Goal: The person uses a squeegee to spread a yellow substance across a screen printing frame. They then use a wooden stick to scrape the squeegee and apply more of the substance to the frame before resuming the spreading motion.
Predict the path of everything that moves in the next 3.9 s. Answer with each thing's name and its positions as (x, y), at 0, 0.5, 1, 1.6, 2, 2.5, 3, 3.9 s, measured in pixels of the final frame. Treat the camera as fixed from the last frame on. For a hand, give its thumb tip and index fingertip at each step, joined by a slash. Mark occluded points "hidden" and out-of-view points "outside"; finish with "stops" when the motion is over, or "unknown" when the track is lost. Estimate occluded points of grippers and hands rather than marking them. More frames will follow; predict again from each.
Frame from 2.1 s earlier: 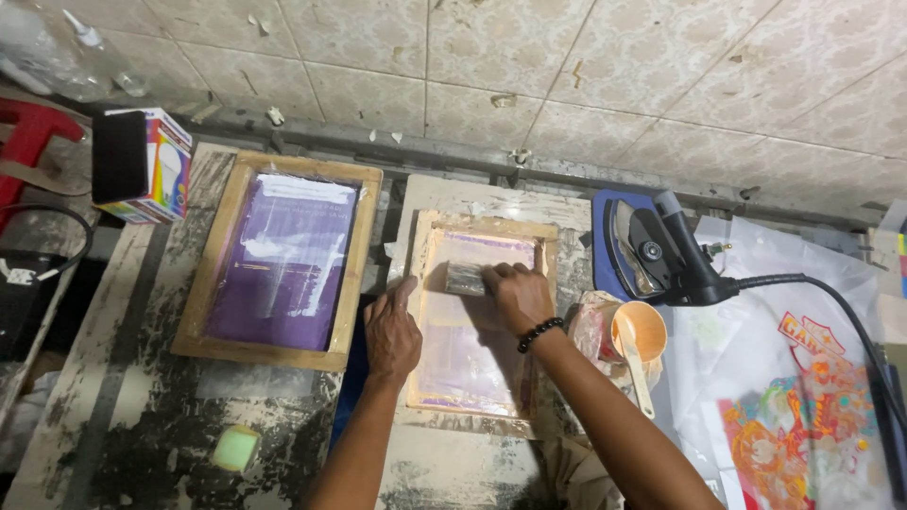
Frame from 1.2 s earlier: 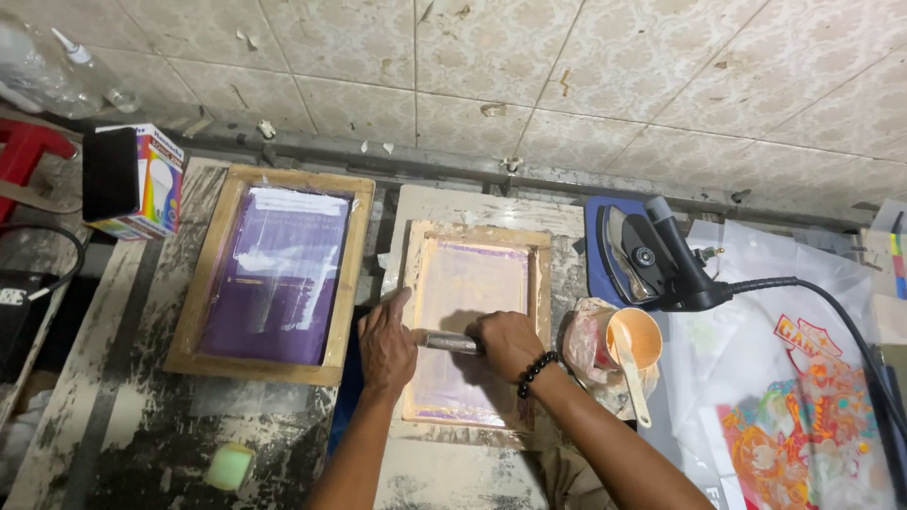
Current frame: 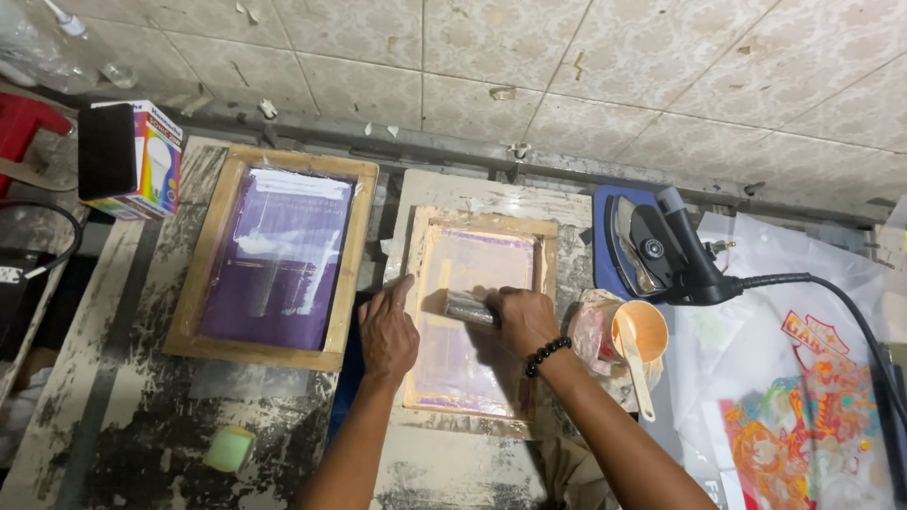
metal-handled squeegee: (478, 309) (476, 281) (482, 259) (482, 306) (474, 342) (468, 280) (466, 257) (465, 291)
right hand: (501, 318)/(498, 322) (488, 288)/(485, 287) (505, 276)/(503, 271) (511, 317)/(509, 313) (496, 356)/(498, 356) (478, 283)/(476, 280) (486, 263)/(483, 264) (474, 305)/(469, 297)

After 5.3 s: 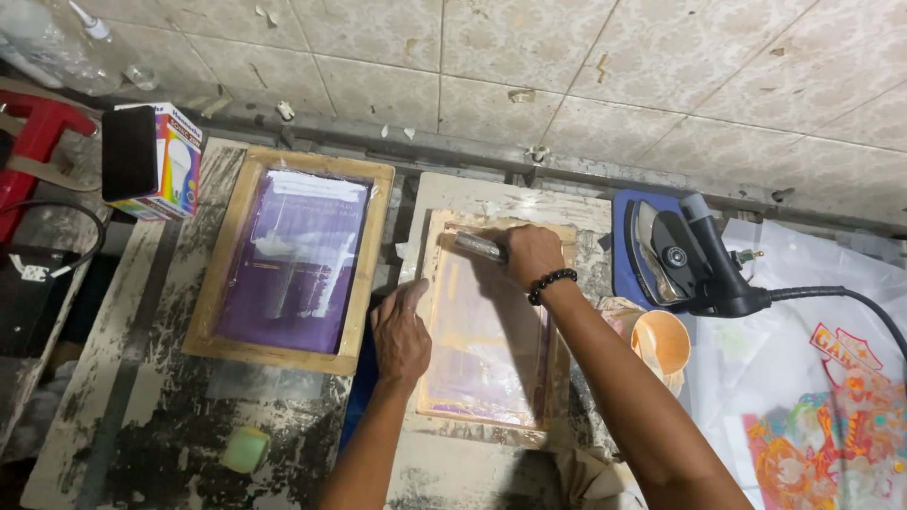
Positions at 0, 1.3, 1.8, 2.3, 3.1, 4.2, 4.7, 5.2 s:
metal-handled squeegee: (485, 248) (494, 275) (477, 353) (483, 320) (478, 353) (470, 338) (516, 301) (542, 258)
left hand: (406, 312)/(425, 278) (406, 311)/(426, 278) (410, 313)/(426, 279) (407, 310)/(425, 278) (409, 315)/(425, 280) (404, 313)/(417, 283) (423, 387)/(398, 368) (419, 387)/(399, 361)
right hand: (505, 261)/(508, 263) (513, 283)/(512, 287) (496, 362)/(494, 365) (501, 328)/(502, 332) (500, 370)/(500, 364) (487, 346)/(488, 352) (525, 326)/(535, 323) (550, 285)/(556, 270)

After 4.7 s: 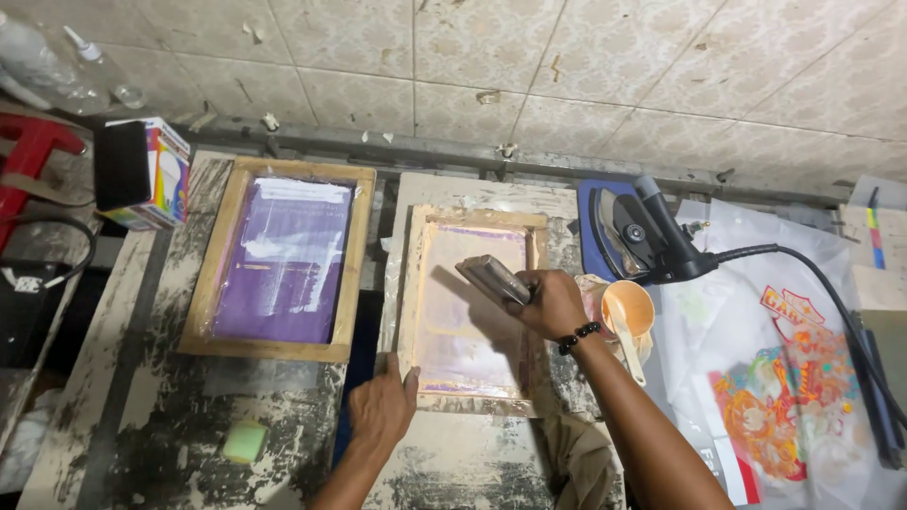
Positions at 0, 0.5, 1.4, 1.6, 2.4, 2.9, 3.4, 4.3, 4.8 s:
metal-handled squeegee: (496, 280) (516, 237) (497, 231) (476, 252) (473, 259) (467, 268) (456, 245) (472, 296) (471, 315)
left hand: (416, 370)/(391, 356) (412, 370)/(392, 349) (416, 364)/(396, 343) (419, 368)/(394, 355) (424, 331)/(411, 311) (418, 336)/(411, 316) (415, 334)/(408, 314) stops
right hand: (506, 303)/(515, 299) (525, 260)/(530, 247) (509, 246)/(511, 246) (496, 248)/(488, 250) (495, 268)/(494, 268) (484, 278)/(472, 262) (471, 243)/(474, 244) (487, 296)/(486, 295) (480, 321)/(484, 315)

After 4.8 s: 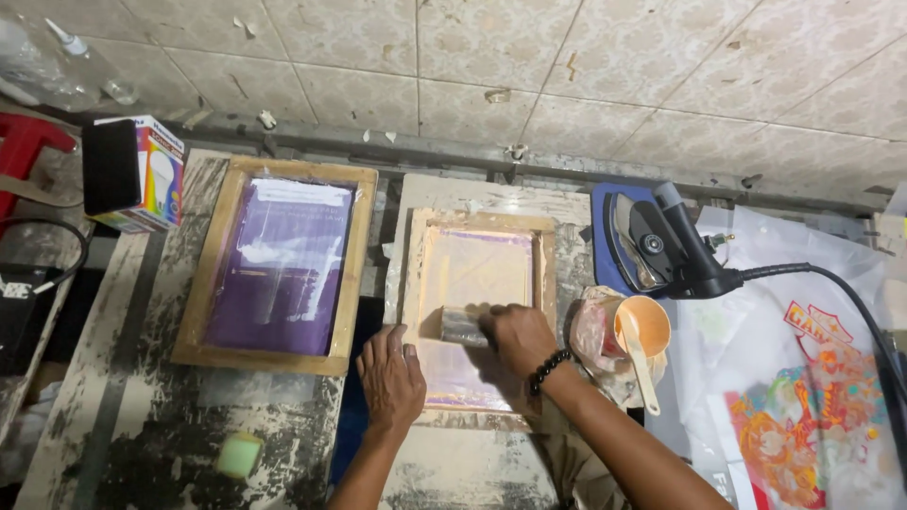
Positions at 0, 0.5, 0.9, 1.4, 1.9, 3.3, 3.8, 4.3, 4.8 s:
metal-handled squeegee: (473, 329) (472, 291) (469, 247) (458, 361) (469, 314) (485, 323) (462, 250) (450, 333) (470, 378)
left hand: (408, 348)/(406, 327) (408, 348)/(405, 326) (408, 350)/(406, 329) (400, 348)/(394, 329) (404, 347)/(399, 329) (405, 344)/(398, 327) (404, 345)/(398, 327) (383, 347)/(388, 330) (389, 348)/(390, 332)
right hand: (482, 336)/(487, 329) (486, 313)/(480, 282) (484, 248)/(475, 240) (459, 365)/(474, 364) (483, 322)/(473, 304) (485, 344)/(495, 328) (478, 252)/(484, 255) (475, 339)/(474, 343) (498, 365)/(495, 370)

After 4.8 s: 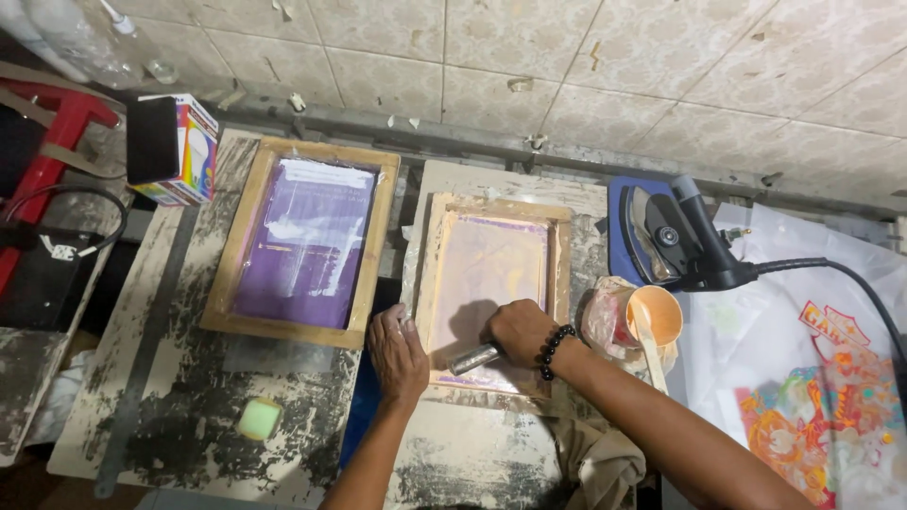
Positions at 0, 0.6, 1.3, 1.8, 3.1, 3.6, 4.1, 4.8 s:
metal-handled squeegee: (480, 356) (555, 265) (573, 236) (528, 238) (480, 307) (488, 293) (497, 247) (502, 278)
left hand: (404, 320)/(405, 306) (428, 355)/(409, 337) (435, 329)/(405, 301) (436, 361)/(413, 341) (424, 295)/(427, 270) stops
right hand: (508, 345)/(505, 349) (563, 288)/(562, 282) (569, 262)/(584, 259) (533, 263)/(537, 248) (502, 315)/(500, 318) (505, 304)/(499, 303) (524, 250)/(521, 258) (526, 292)/(524, 293)

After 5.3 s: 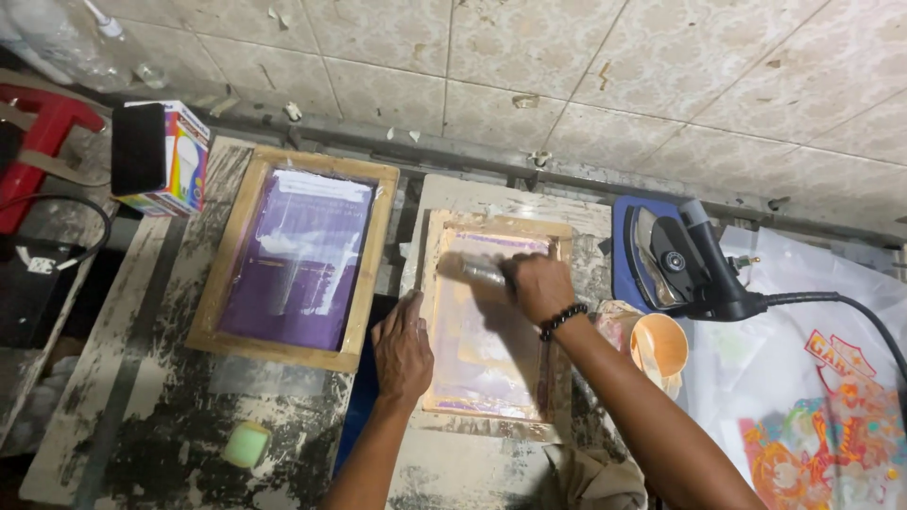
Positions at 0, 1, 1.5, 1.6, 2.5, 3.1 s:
metal-handled squeegee: (492, 273) (485, 282) (494, 258) (497, 265) (493, 279) (475, 260)
right hand: (518, 282)/(513, 288) (500, 291)/(498, 292) (516, 262)/(518, 267) (522, 268)/(522, 273) (517, 292)/(511, 295) (497, 267)/(497, 272)

